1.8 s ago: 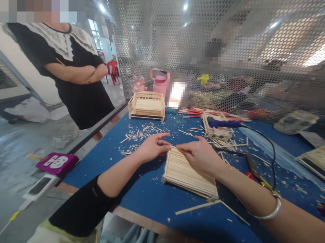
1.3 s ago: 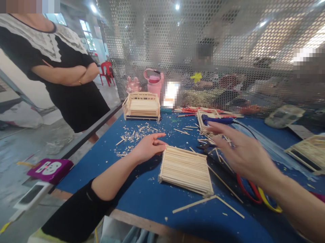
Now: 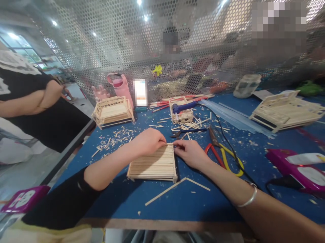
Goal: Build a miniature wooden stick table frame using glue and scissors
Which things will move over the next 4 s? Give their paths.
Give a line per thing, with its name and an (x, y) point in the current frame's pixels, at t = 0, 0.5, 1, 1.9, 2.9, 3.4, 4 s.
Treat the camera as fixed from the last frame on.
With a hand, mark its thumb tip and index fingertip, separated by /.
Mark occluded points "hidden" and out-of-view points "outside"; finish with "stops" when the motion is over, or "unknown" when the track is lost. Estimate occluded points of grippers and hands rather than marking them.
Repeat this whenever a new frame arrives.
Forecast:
left hand: (164, 143)/(166, 147) (163, 143)/(167, 145) (130, 135)/(127, 140) (156, 134)/(161, 131) (125, 156)/(133, 155) (133, 153)/(135, 154) (135, 150)/(141, 151)
right hand: (175, 149)/(167, 148) (174, 148)/(167, 149) (175, 144)/(174, 145) (184, 162)/(188, 160) (176, 172)/(179, 172) (173, 175)/(177, 180) (173, 152)/(178, 159)

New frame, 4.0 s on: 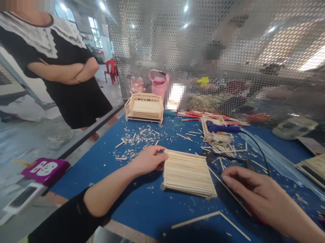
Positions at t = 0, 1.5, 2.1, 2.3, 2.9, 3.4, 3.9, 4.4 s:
slatted wooden stick table: (188, 173) (187, 171) (185, 170) (179, 169) (176, 167) stops
left hand: (170, 155)/(173, 158) (172, 152)/(171, 155) (162, 170)/(163, 158) (162, 181)/(154, 159) (168, 188)/(148, 166) (138, 133)/(132, 127) (162, 123)/(162, 126) (148, 139)/(146, 141)
right hand: (223, 176)/(222, 185) (231, 199)/(228, 205) (234, 229)/(218, 225) (219, 214)/(208, 214) (232, 195)/(231, 206) (223, 180)/(224, 185) (240, 154)/(225, 144) (221, 156)/(216, 159)

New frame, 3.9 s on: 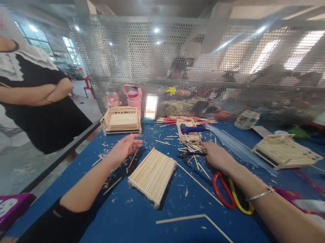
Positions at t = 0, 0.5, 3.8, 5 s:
left hand: (135, 136)/(138, 138) (125, 153)/(124, 156) (152, 139)/(157, 138) (138, 164)/(142, 164)
right hand: (209, 152)/(198, 145) (194, 157)/(192, 160) unknown

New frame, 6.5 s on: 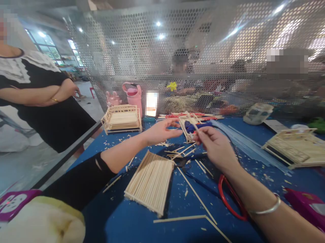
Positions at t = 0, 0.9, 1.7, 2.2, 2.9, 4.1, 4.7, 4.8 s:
slatted wooden stick table: (151, 182) (151, 182) (151, 182) (149, 185) (151, 183) (149, 191) stops
short thin wooden stick: (193, 124) (168, 137) (164, 154) (160, 157) (163, 157) (162, 158) (166, 181) (166, 186)
left hand: (179, 132)/(181, 123) (163, 126)/(168, 128) (148, 148)/(150, 151) (153, 151)/(153, 151) (154, 151)/(153, 153) (146, 142)/(148, 139) (183, 160)/(181, 161) (184, 163)/(182, 166)
right hand: (199, 131)/(198, 135) (203, 145)/(194, 127) (176, 160)/(173, 165) (170, 161)/(167, 166) (175, 162)/(177, 167) (175, 163)/(178, 169) (185, 161)/(185, 164) (187, 165)/(186, 166)

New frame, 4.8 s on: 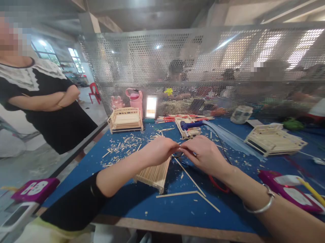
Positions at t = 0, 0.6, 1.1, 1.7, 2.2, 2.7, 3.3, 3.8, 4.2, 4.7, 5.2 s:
slatted wooden stick table: (153, 173) (153, 173) (153, 173) (153, 173) (159, 165) (161, 162) (156, 161) (156, 161) (154, 161) (154, 163) (153, 166)
short thin wooden stick: (166, 166) (173, 197) (185, 188) (124, 182) (140, 170) (133, 183) (146, 168) (181, 184) (175, 199) (188, 149) (170, 153)
left hand: (179, 148)/(177, 153) (177, 196)/(180, 212) (189, 186)/(191, 198) (127, 182)/(131, 184) (139, 175)/(143, 181) (135, 168)/(137, 174) (149, 168)/(152, 170) (163, 143)/(164, 139) (159, 150)/(161, 150) (156, 153)/(158, 153) (160, 144)/(161, 148)
right hand: (181, 148)/(180, 151) (212, 168)/(215, 168) (202, 170)/(202, 169) (168, 167)/(163, 160) (175, 182)/(176, 184) (182, 176)/(180, 176) (177, 179)/(175, 180) (177, 181)/(169, 190) (171, 195)/(168, 212) (185, 156)/(186, 164) (175, 159)/(176, 163)

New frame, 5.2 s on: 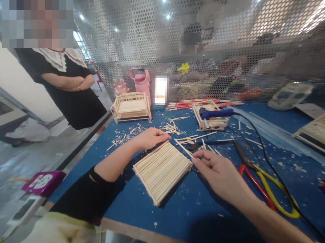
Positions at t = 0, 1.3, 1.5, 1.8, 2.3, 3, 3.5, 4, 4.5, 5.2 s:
short thin wooden stick: (185, 150) (181, 151) (203, 144) (182, 152) (179, 151) (186, 153) (187, 152) (186, 143) (181, 151) (179, 151)
right hand: (191, 158)/(192, 164) (187, 157)/(186, 156) (201, 149)/(198, 155) (193, 162)/(194, 167) (191, 162)/(192, 168) (200, 150)/(196, 156) (194, 157)/(191, 161) (197, 154)/(197, 160) (191, 162)/(189, 166) (189, 161)/(187, 162)

